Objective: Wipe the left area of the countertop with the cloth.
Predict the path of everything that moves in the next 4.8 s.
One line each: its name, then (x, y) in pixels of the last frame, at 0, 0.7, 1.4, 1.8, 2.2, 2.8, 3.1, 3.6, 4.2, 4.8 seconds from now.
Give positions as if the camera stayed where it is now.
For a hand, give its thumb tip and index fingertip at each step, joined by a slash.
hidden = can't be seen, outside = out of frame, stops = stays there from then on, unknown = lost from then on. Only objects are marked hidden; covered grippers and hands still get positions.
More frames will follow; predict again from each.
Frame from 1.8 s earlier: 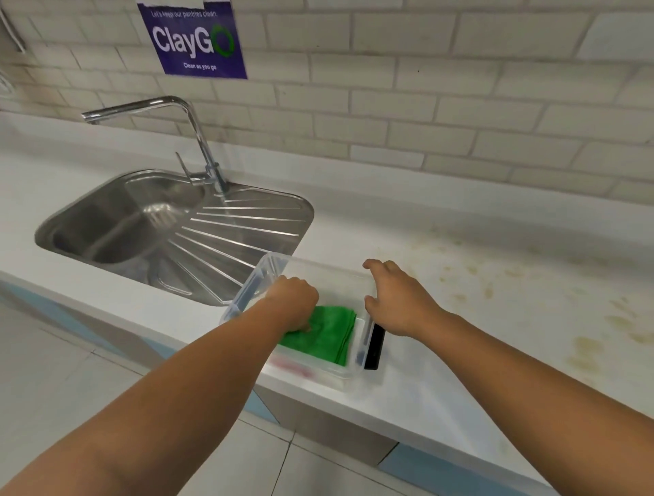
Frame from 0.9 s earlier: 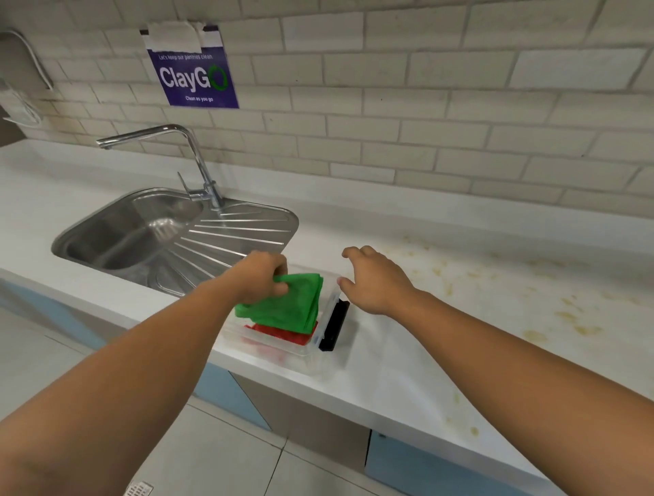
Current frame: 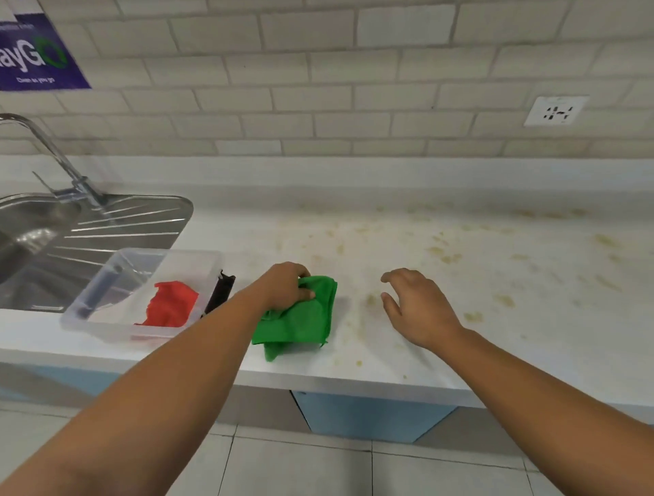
green cloth: (297, 314) (284, 330) (286, 301) (302, 295) (306, 286) (311, 284) (339, 280) (324, 267) (318, 264) (321, 250)
left hand: (314, 292)/(308, 280) (314, 328)/(302, 303) (309, 292)/(298, 274) (328, 290)/(324, 273) (331, 280)/(327, 265) (270, 297)/(258, 280) (278, 303)/(264, 282) stops
right hand: (386, 294)/(383, 279) (384, 328)/(385, 304) (357, 288)/(359, 263) (351, 274)/(353, 256) (351, 274)/(351, 256) (285, 298)/(286, 276) (319, 289)/(319, 273) (307, 278)/(306, 265) (309, 276)/(306, 262) (309, 259)/(304, 246)

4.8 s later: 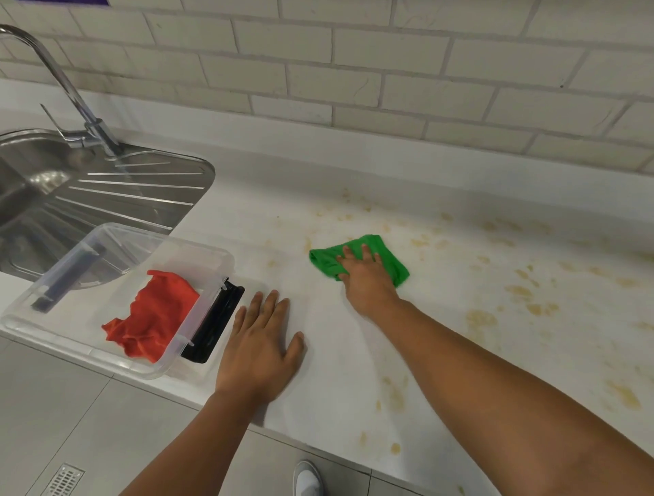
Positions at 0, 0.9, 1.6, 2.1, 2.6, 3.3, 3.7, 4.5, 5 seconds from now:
green cloth: (361, 261) (338, 272) (303, 260) (304, 256) (336, 244) (326, 244) (301, 259) (315, 246) (308, 250)
left hand: (298, 330)/(283, 294) (289, 333)/(276, 298) (286, 336)/(272, 298) (288, 335)/(270, 297) (287, 335)/(271, 298) (286, 334)/(272, 296) (287, 334)/(272, 297) (287, 332)/(270, 294) (295, 318)/(274, 288)
right hand: (344, 271)/(340, 252) (326, 291)/(316, 273) (297, 279)/(281, 264) (292, 273)/(277, 255) (328, 261)/(315, 243) (317, 262)/(302, 246) (320, 278)/(279, 274) (329, 266)/(294, 255) (315, 268)/(284, 256)

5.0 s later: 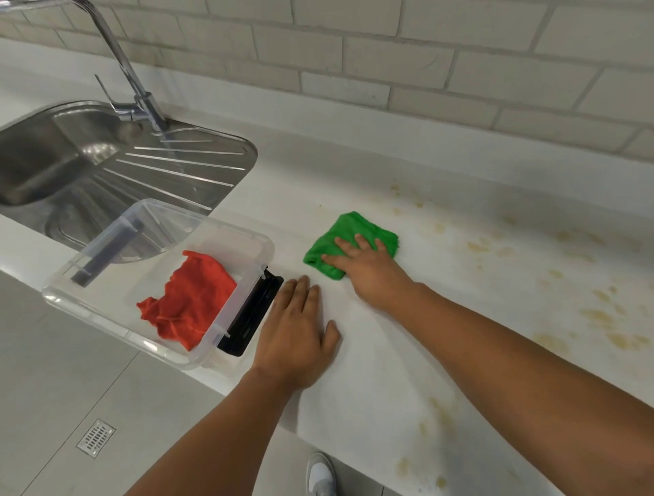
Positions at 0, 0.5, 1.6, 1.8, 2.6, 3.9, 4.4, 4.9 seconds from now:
green cloth: (352, 244) (340, 226) (344, 247) (335, 244) (301, 227) (322, 214) (322, 218) (345, 223)
left hand: (335, 318)/(313, 283) (338, 316)/(318, 276) (373, 245)/(355, 231) (342, 245)/(339, 224) (321, 224)/(314, 220) (344, 211)/(336, 205) (340, 213)/(336, 215) (361, 227)/(359, 217)
right hand: (357, 265)/(325, 249) (342, 246)/(310, 235) (401, 279)/(406, 256) (389, 282)/(397, 251) (389, 289)/(395, 246) (392, 292)/(394, 242) (391, 287)/(401, 259) (393, 288)/(411, 259)

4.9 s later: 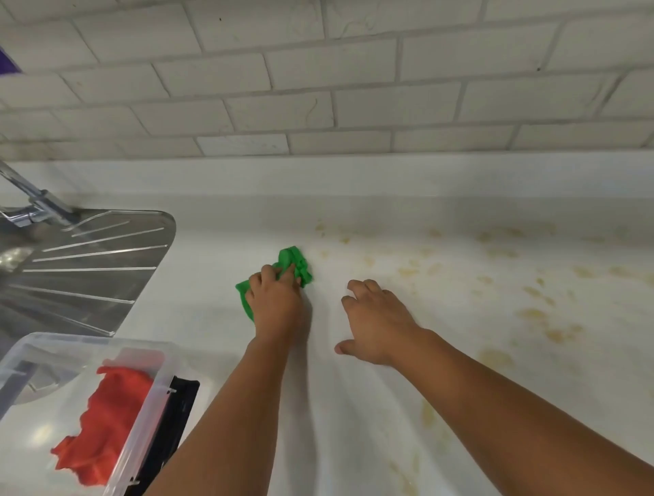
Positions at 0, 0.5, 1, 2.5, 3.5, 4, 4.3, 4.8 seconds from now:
green cloth: (275, 281) (298, 267) (297, 241) (333, 237) (330, 249) (346, 262) (386, 282) (390, 290)
left hand: (291, 282)/(289, 270) (315, 269)/(315, 260) (312, 243)/(311, 240) (348, 238)/(352, 224) (346, 247)/(345, 234) (361, 266)/(362, 250) (412, 293)/(414, 276) (328, 287)/(323, 272)
right hand: (331, 345)/(346, 304) (333, 344)/(348, 305) (336, 343)/(347, 295) (347, 343)/(359, 299) (420, 293)/(432, 260) (432, 304)/(446, 267) (431, 296)/(437, 267) (360, 290)/(369, 261)

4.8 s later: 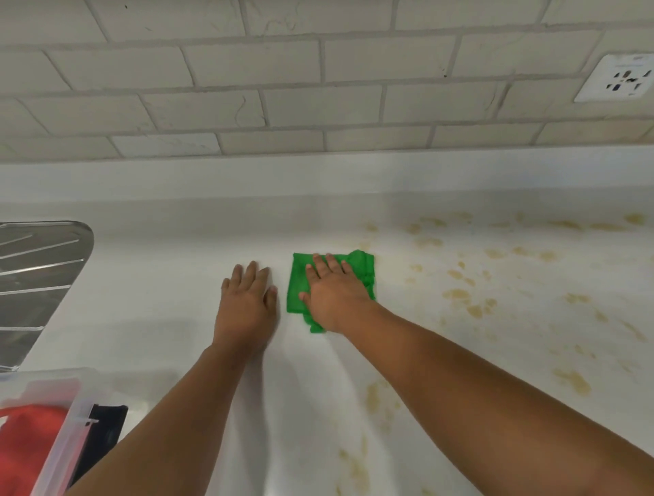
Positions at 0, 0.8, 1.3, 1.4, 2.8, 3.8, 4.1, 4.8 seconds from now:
green cloth: (331, 285) (355, 245) (353, 249) (356, 243) (370, 237) (368, 238) (382, 281) (398, 349)
left hand: (270, 288)/(264, 274) (272, 286)/(262, 269) (269, 288)/(261, 269) (271, 287)/(262, 268) (270, 290)/(261, 272) (274, 286)/(261, 269) (276, 292)/(261, 268) (249, 388)/(227, 350)
right hand: (301, 289)/(310, 259) (331, 246)/(336, 231) (344, 259)/(348, 238) (349, 250)/(354, 232) (370, 255)/(361, 220) (356, 251)/(356, 224) (376, 286)/(372, 262) (389, 356)/(384, 321)

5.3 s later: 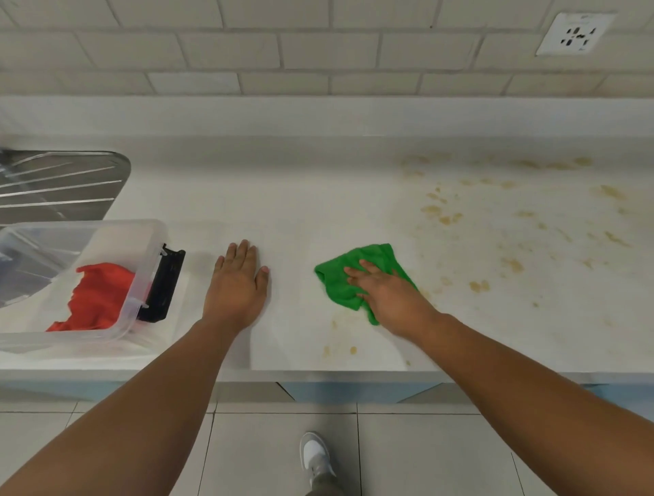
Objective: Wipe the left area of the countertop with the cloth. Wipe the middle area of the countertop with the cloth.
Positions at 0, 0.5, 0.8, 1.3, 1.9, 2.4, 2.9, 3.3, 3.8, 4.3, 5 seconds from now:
green cloth: (365, 278) (339, 276) (372, 264) (345, 288) (335, 282) (308, 272) (333, 267) (301, 288) (286, 276) (284, 277) (300, 310)
left hand: (261, 267)/(248, 246) (260, 263)/(250, 247) (261, 263)/(250, 246) (254, 261)/(249, 249) (253, 261)/(249, 249) (246, 263)/(242, 251) (248, 266)/(241, 254) (298, 274)/(296, 263) (298, 262)/(301, 255) (292, 267)/(297, 269) (305, 303)/(313, 303)
right hand: (362, 288)/(349, 271) (334, 286)/(324, 262) (366, 271)/(356, 250) (353, 303)/(325, 281) (347, 300)/(314, 279) (313, 297)/(286, 262) (315, 277)/(306, 256) (335, 271)/(328, 249) (364, 274)/(356, 250) stops

